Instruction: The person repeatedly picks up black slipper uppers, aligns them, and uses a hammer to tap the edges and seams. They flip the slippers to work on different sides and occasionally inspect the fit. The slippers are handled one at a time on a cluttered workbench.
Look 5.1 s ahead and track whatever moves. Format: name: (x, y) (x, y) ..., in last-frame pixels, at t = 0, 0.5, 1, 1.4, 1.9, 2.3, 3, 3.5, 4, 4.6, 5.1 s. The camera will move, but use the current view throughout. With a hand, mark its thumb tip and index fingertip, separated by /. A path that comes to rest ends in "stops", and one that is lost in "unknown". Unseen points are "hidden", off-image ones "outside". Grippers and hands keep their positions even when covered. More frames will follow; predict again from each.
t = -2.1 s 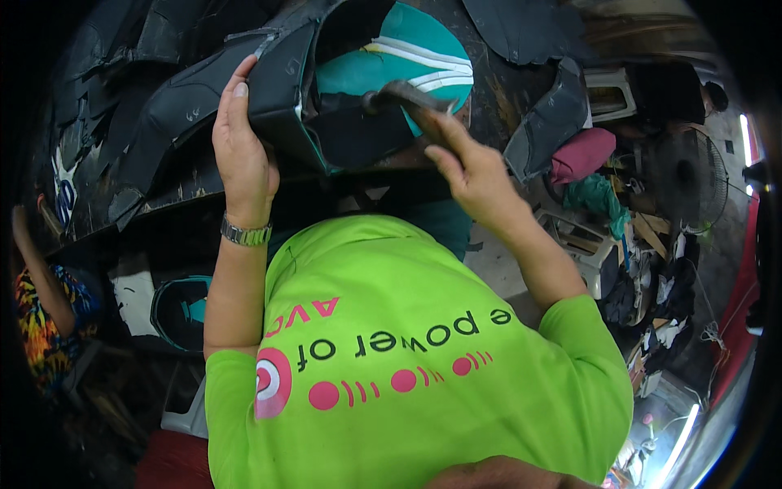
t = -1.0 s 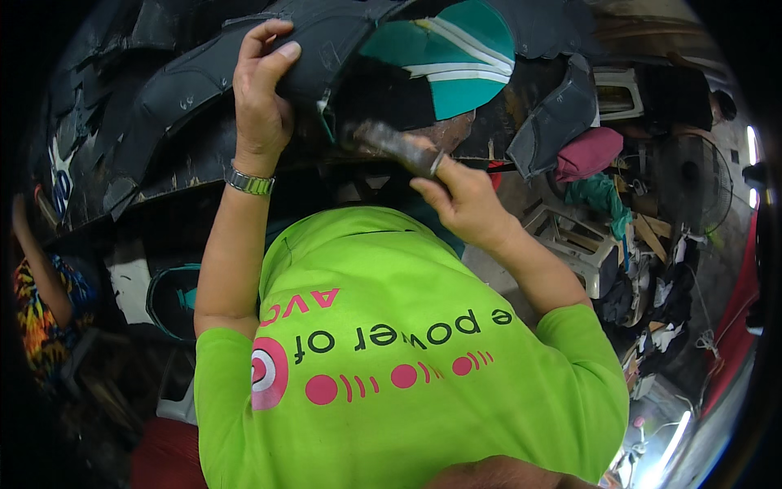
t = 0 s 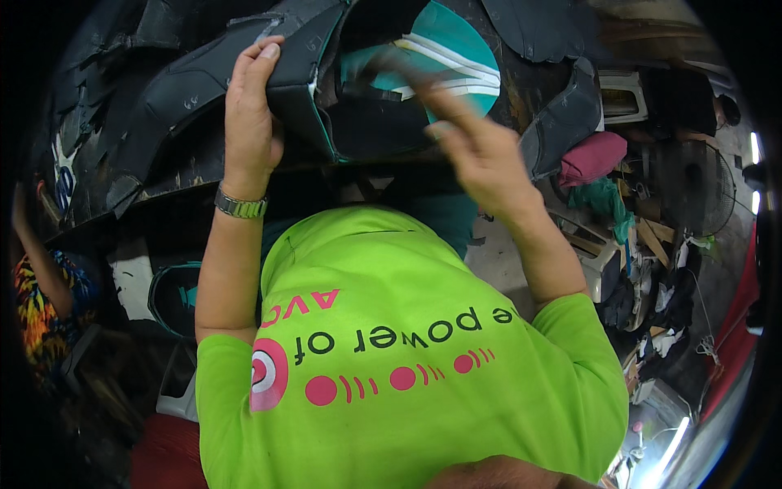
wooden-handled hammer: (423, 86) (439, 79) (384, 82) (512, 58) (510, 71) (508, 82) stops
assembled black slipper upper with teal lining: (381, 79) (375, 76) (369, 88) (363, 89) (421, 25) (368, 108) (359, 119) (358, 122) (359, 125) (375, 119) (393, 106)
left hand: (267, 51)/(283, 39) (256, 49)/(273, 33) (242, 76)/(270, 56) (223, 94)/(250, 66) (181, 69)/(180, 13) (309, 103)/(316, 75) (314, 108)/(297, 92) (309, 112)/(299, 97) (295, 129)/(291, 133) (341, 87)/(339, 64) (375, 56)/(368, 39)
right hand: (431, 130)/(430, 82) (453, 110)/(453, 75) (400, 112)/(387, 73) (503, 77)/(512, 52) (511, 106)/(491, 66) (440, 92)/(417, 76) (419, 115)/(414, 97) (419, 116)/(406, 98) (424, 115)/(409, 102) (438, 113)/(427, 90) (458, 96)/(445, 74)

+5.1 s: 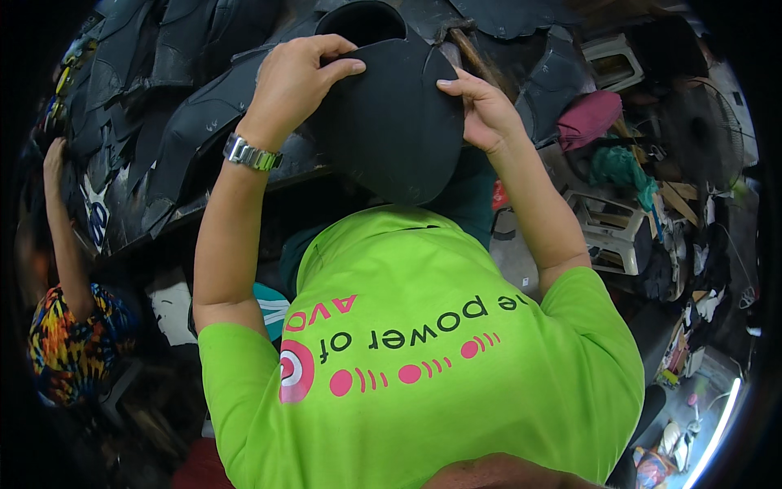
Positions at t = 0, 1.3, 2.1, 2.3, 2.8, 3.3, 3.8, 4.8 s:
assembled black slipper upper with teal lining: (389, 108) (159, 39) (150, 56) stops
long black heel panel: outside outside outside outside (347, 45) (338, 23) (315, 33) (329, 43)
black notched toe panel: outside outside (485, 2) outside (487, 123) (443, 30) (432, 16) (425, 152)
left hand: (358, 64)/(350, 52) (123, 38)/(108, 17) outside outside (337, 77)/(324, 64) (324, 67)/(312, 55) (325, 95)/(308, 77) (383, 188)/(368, 126)
right hand: (440, 84)/(427, 69) (408, 71)/(393, 65) outside outside (507, 66)/(483, 30) outside outside (414, 115)/(422, 94)

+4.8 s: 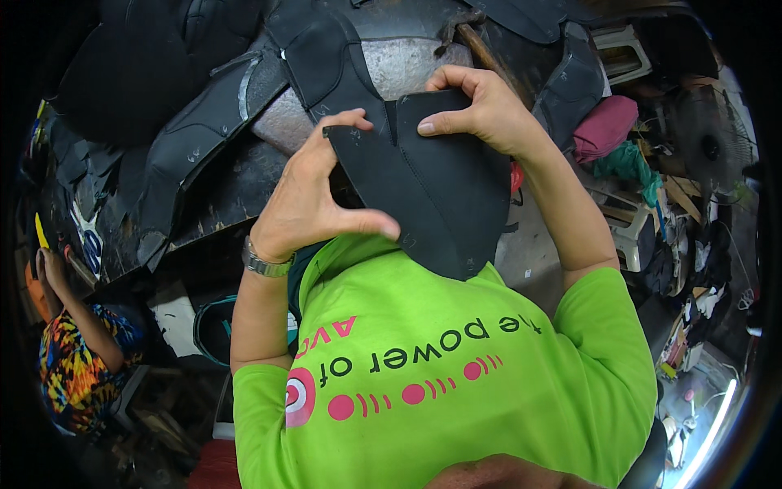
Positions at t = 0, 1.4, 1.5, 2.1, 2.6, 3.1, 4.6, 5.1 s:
long black heel panel: (320, 59) (317, 54) (315, 55) (315, 57) (314, 60) (318, 60) (340, 68) (346, 71)
black notched toe panel: (437, 189) (432, 172) (435, 172) (440, 175) (438, 176) (439, 178) (428, 210) (423, 218)
left hand: (389, 219)/(370, 148) (382, 158)/(366, 141) (382, 160)/(365, 142) (384, 159)/(367, 137) (385, 157)/(366, 136) (382, 156)/(364, 135) (357, 170)/(343, 167) (353, 163)/(334, 157)
right hand: (422, 134)/(431, 107) (414, 133)/(422, 104) (414, 123)/(421, 104) (408, 112)/(409, 102) (406, 112)/(410, 101) (400, 102)/(402, 68) (399, 172)/(414, 133) (401, 178)/(415, 140)

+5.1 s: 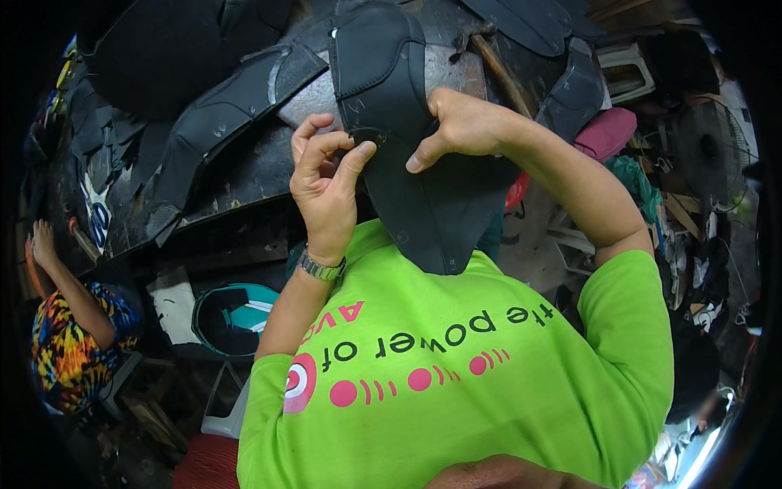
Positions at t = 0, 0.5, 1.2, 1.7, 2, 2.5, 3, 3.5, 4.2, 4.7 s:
wooden-handled hammer: (499, 71) (499, 71) (499, 71) (499, 71) (499, 71) (499, 71) (499, 71) (499, 71) (499, 70) (527, 18)
long black heel panel: (376, 64) (386, 63) (378, 62) (368, 70) (363, 75) (330, 72) (327, 43) (342, 33) (345, 31) (346, 27)
black notched toe panel: (437, 198) (430, 196) (425, 195) (424, 200) (422, 202) (426, 184) (434, 145) stops
left hand: (372, 151)/(355, 144) (375, 148)/(360, 140) (366, 147)/(350, 144) (362, 154)/(344, 149) (350, 151)/(335, 158) (327, 131)/(324, 131) (350, 100)/(333, 89) (353, 95)/(330, 87) (353, 90)/(328, 78) (353, 88)/(328, 77)
right hand: (415, 170)/(428, 138) (403, 163)/(426, 138) (380, 151)/(406, 151) (381, 162)/(408, 157) (379, 167)/(414, 160) (359, 150)/(390, 130) (393, 68)/(394, 25) (460, 99)/(456, 69) (473, 76)/(471, 51) (504, 38)/(499, 18)

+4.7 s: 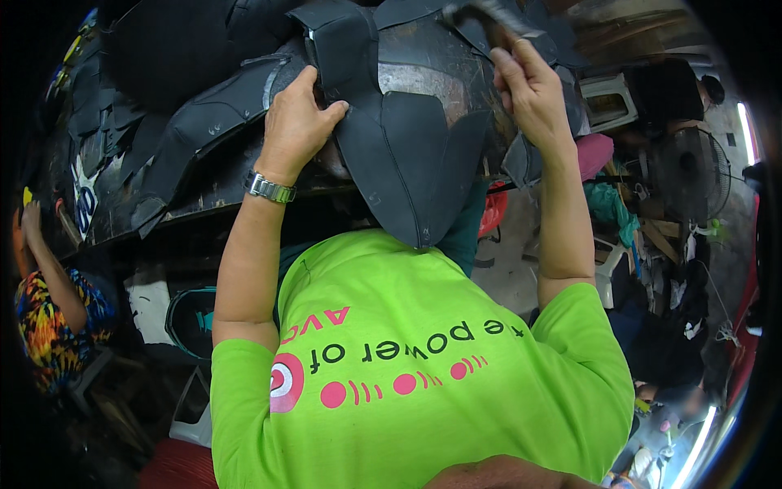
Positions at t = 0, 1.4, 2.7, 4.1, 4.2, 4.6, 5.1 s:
wooden-handled hammer: (511, 44) (410, 138) (418, 150) (485, 97) stops
long black heel panel: (342, 43) (349, 59) (346, 49) (346, 62) (347, 60) (345, 58) (362, 58)
black notched toe panel: (414, 163) (406, 175) (406, 170) (407, 181) (408, 184) (408, 183) (422, 175)
left hand: (342, 103)/(320, 90) (344, 101)/(319, 91) (330, 76)/(312, 69) (359, 148)/(340, 99) (358, 146)/(341, 98) (360, 149)/(335, 96) (387, 145)/(352, 91)
right hand: (488, 63)/(485, 44) (416, 150)/(409, 126) (417, 155)/(416, 130) (367, 155)/(362, 120) (357, 155)/(354, 115) (354, 159)/(354, 115) (405, 123)/(420, 105)

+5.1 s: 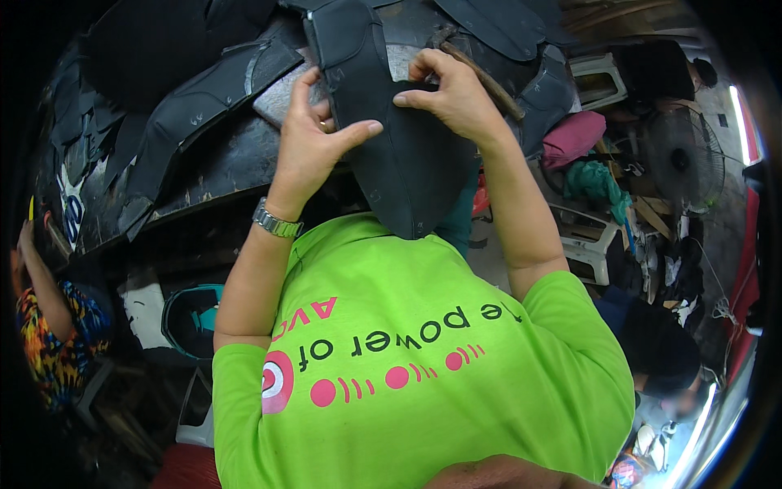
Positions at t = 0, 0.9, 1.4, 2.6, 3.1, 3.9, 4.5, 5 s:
long black heel panel: (347, 39) (358, 43) (348, 36) (314, 40) (283, 51) (290, 67) (296, 68) (296, 68)
black notched toe panel: (413, 155) (398, 165) (392, 165) (363, 162) (341, 179) (367, 161) (364, 169) (362, 171)
left hand: (376, 126)/(337, 74) (364, 101)/(374, 90) (345, 91)/(331, 62) (335, 53)/(312, 74) (298, 51)/(288, 84) (319, 101)/(323, 100) (335, 99)/(303, 123) (335, 100)/(305, 126)
right hand: (394, 104)/(408, 85) (404, 123)/(396, 108) (390, 110)/(383, 103) (362, 88)/(384, 34) (386, 104)/(398, 47) (372, 157)/(368, 114) (369, 162)/(364, 119) (368, 158)/(362, 118)

